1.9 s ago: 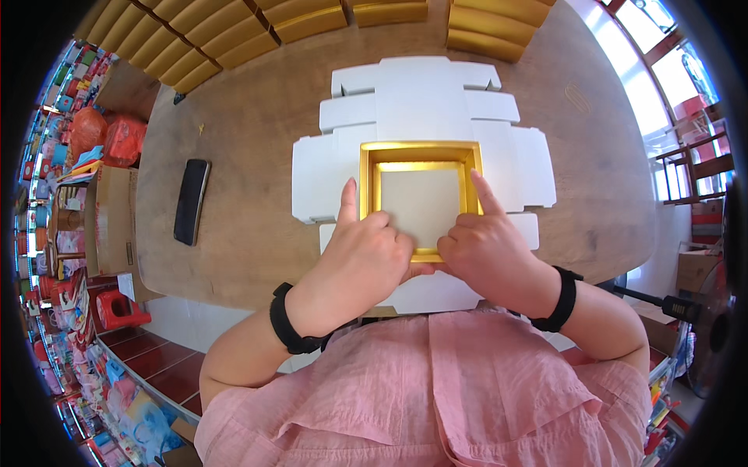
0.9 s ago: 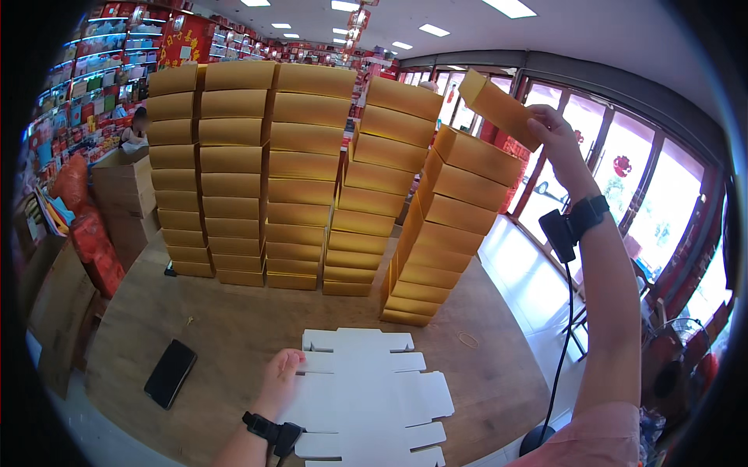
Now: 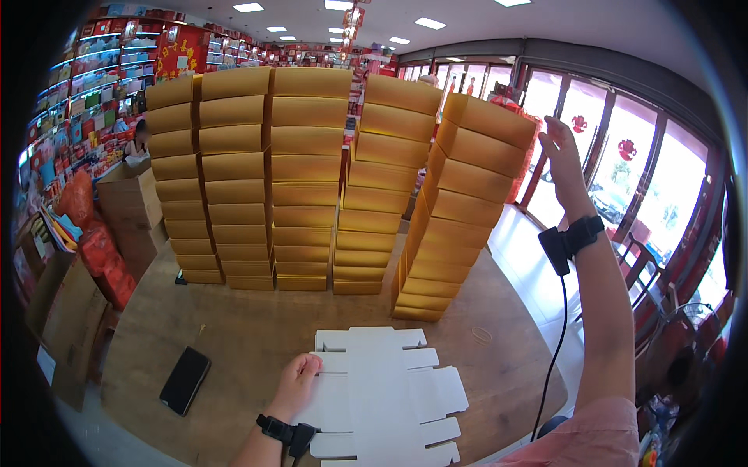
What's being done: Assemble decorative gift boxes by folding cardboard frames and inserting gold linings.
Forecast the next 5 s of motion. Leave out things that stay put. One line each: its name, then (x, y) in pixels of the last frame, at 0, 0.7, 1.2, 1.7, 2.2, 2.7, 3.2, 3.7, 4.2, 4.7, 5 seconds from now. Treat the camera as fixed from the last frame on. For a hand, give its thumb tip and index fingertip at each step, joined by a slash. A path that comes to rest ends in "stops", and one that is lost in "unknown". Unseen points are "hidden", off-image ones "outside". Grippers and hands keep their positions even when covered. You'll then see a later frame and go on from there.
gold open gift box: (491, 121) (491, 121) (491, 121) (485, 121) (474, 113) (464, 107) (460, 106) hidden hidden hidden hidden
tall stack of gold boxes: (456, 222) (456, 222) (456, 222) (446, 223) (432, 209) (420, 196) (412, 194) (429, 228) stops
left hand: (316, 361)/(321, 365) (381, 369)/(391, 348) (386, 324)/(358, 327) (400, 313)/(432, 309) (401, 299)/(430, 294) (396, 290)/(424, 284) (393, 286)/(421, 281) (391, 393)/(392, 378) outside/(368, 453) stops
right hand: (535, 131)/(539, 116) (457, 337)/(446, 332) (453, 340)/(447, 332) (453, 342)/(447, 335) (453, 344)/(447, 336) (452, 344)/(447, 337) (449, 344)/(446, 336) (452, 344)/(447, 337) (478, 332)/(473, 322) (453, 415)/(447, 408) (434, 458)/(429, 452)

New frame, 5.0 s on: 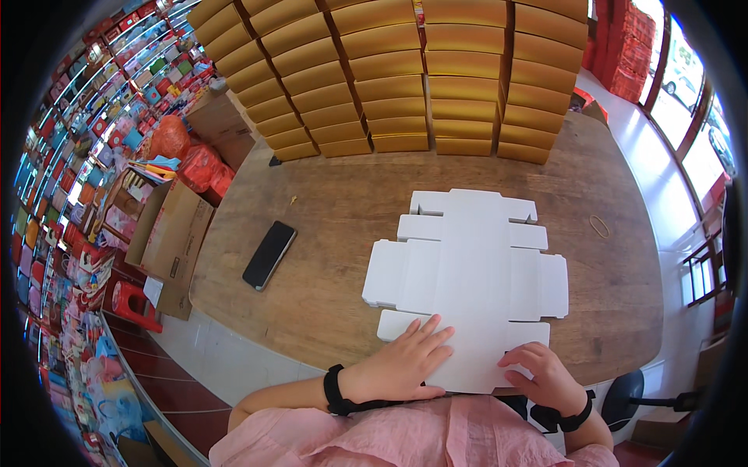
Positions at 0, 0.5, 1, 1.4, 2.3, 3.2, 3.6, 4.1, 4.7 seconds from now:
white and gold folding cardboard box: (470, 280) (470, 280) (467, 283) (467, 276) (469, 280) (471, 256) (503, 283) (474, 263) (466, 251)
left hand: (439, 391)/(446, 351) (430, 389)/(437, 353) (433, 335)/(426, 326) (438, 317)/(429, 313) (440, 346)/(454, 332) (450, 304)/(456, 285) (430, 243)/(439, 239) (454, 350)/(468, 317) (447, 294)/(437, 292)
right hand: (506, 376)/(504, 367) (494, 392)/(488, 362) (497, 347)/(509, 340) (498, 331)/(510, 326) (495, 357)/(493, 340) (490, 314)/(475, 283) (607, 270)/(586, 269) (493, 397)/(484, 364) (502, 307)/(509, 295)

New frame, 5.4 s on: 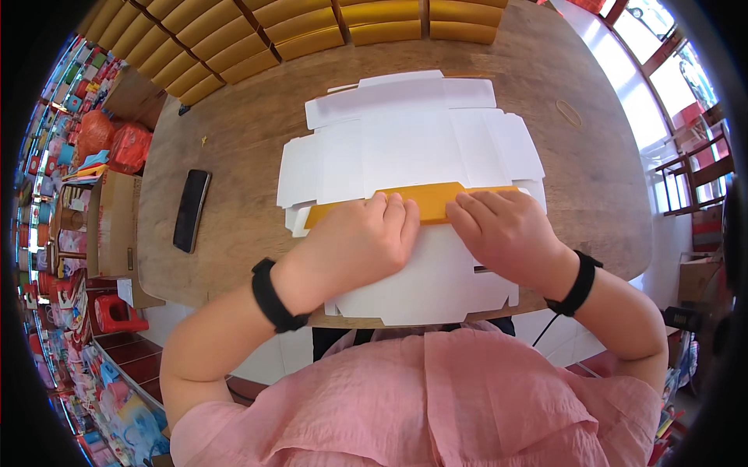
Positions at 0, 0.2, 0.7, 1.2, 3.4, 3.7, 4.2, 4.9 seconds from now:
white and gold folding cardboard box: (409, 154) (414, 187) (414, 192) (418, 174) (423, 203) (422, 205) (422, 206) (416, 221)
left hand: (386, 226)/(397, 209) (388, 277)/(395, 262) (395, 278)/(399, 263) (402, 216)/(407, 187) (403, 251)/(386, 248) (389, 266)/(397, 247) (397, 251)/(397, 245) (381, 267)/(386, 261)
right hand: (466, 226)/(461, 214) (468, 273)/(460, 260) (463, 275)/(462, 268) (450, 201)/(449, 170) (476, 230)/(483, 237) (474, 234)/(477, 237) (476, 248)/(473, 239) (480, 292)/(475, 286)

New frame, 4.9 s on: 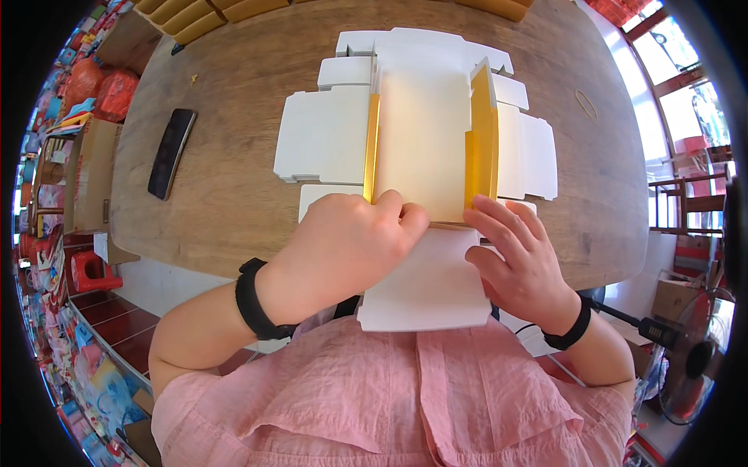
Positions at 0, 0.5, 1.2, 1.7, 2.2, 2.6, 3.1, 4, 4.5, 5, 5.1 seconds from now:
white and gold folding cardboard box: (423, 181) (417, 190) (416, 172) (415, 181) (415, 182) (446, 159) (436, 170) (435, 170) (430, 169) (424, 187) (422, 187)
left hand: (378, 228)/(385, 221) (362, 251)/(394, 230) (393, 258)/(403, 215) (397, 256)/(381, 240) (390, 264)/(372, 244) (351, 171)/(372, 131) (369, 258)/(400, 214) (391, 235)/(393, 232) (381, 250)/(400, 225) (380, 246)/(378, 242) (380, 246)/(378, 242)
right hand: (481, 268)/(480, 261) (474, 252)/(477, 236) (466, 233)/(471, 182) (457, 253)/(466, 245) (466, 245)/(468, 233) (456, 256)/(443, 219) (520, 225)/(503, 198) (485, 226)/(487, 219) (480, 229)/(488, 224) (469, 293)/(473, 286) (464, 290)/(473, 283)

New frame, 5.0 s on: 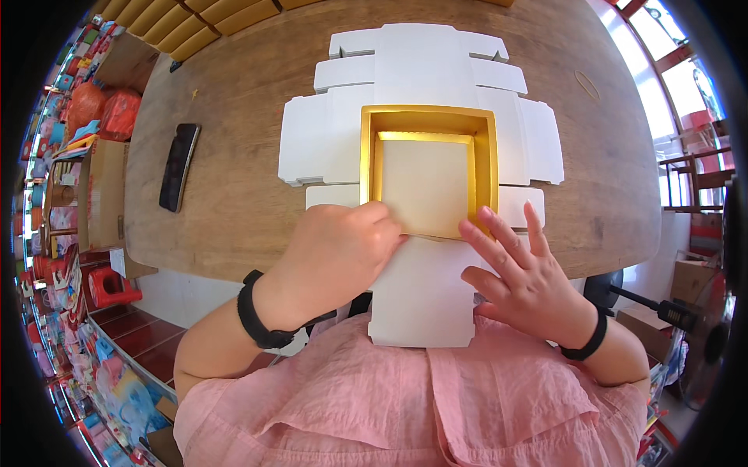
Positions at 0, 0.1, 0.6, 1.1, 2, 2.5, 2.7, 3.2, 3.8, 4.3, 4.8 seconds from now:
white and gold folding cardboard box: (427, 181) (426, 181) (421, 196) (423, 186) (421, 186) (421, 191) (421, 190) (421, 188) (426, 180) (445, 129) (287, 99)
left hand: (387, 242)/(386, 238) (387, 242)/(385, 239) (367, 277)/(394, 252) (404, 273)/(413, 222) (396, 266)/(403, 221) (402, 272)/(396, 253) (409, 271)/(394, 250) (422, 273)/(394, 249) (412, 275)/(413, 230) (391, 257)/(377, 184) (306, 161)/(301, 143)
right hand: (480, 284)/(483, 276) (475, 281)/(483, 274) (469, 259)/(478, 260) (472, 237)/(473, 171) (451, 266)/(440, 200) (465, 265)/(474, 250) (461, 261)/(473, 254) (456, 246)/(467, 251) (455, 257)/(458, 246) (489, 208)/(482, 193) (499, 216)/(489, 179)

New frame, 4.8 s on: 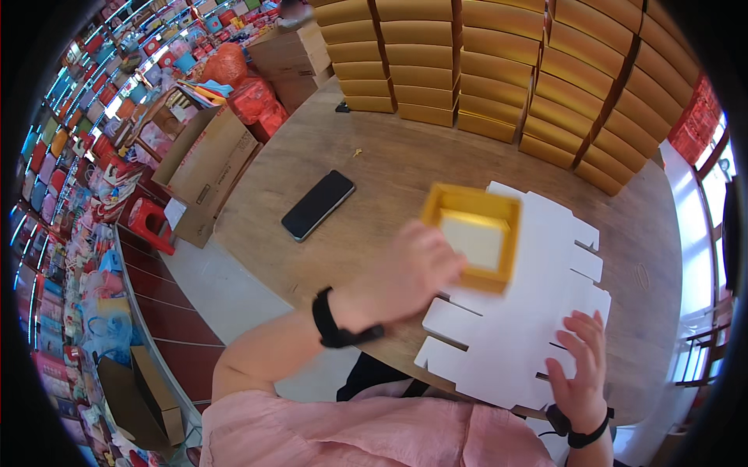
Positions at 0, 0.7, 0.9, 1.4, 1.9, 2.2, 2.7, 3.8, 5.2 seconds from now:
white and gold folding cardboard box: (470, 237) (312, 123) (337, 130) (349, 142) (357, 142) stops
white and gold cardboard box blank: (526, 301) (526, 301) (526, 301) (526, 301) (526, 301) (526, 301) (551, 305) (563, 298) (560, 299)
left hand: (449, 278)/(455, 266) (312, 142)/(310, 134) (323, 144)/(321, 136) (324, 158)/(335, 145) (462, 396)/(473, 366) (464, 397)/(480, 367) (491, 314)/(485, 306) (475, 349)/(501, 339) (505, 207)/(533, 205)
right hand: (549, 364)/(556, 340) (574, 383)/(582, 369) (570, 380)/(577, 367) (565, 388)/(571, 376) (513, 400)/(519, 389) (508, 408)/(522, 387) (535, 344)/(548, 340) (528, 370)/(532, 368) (624, 321)/(595, 311)

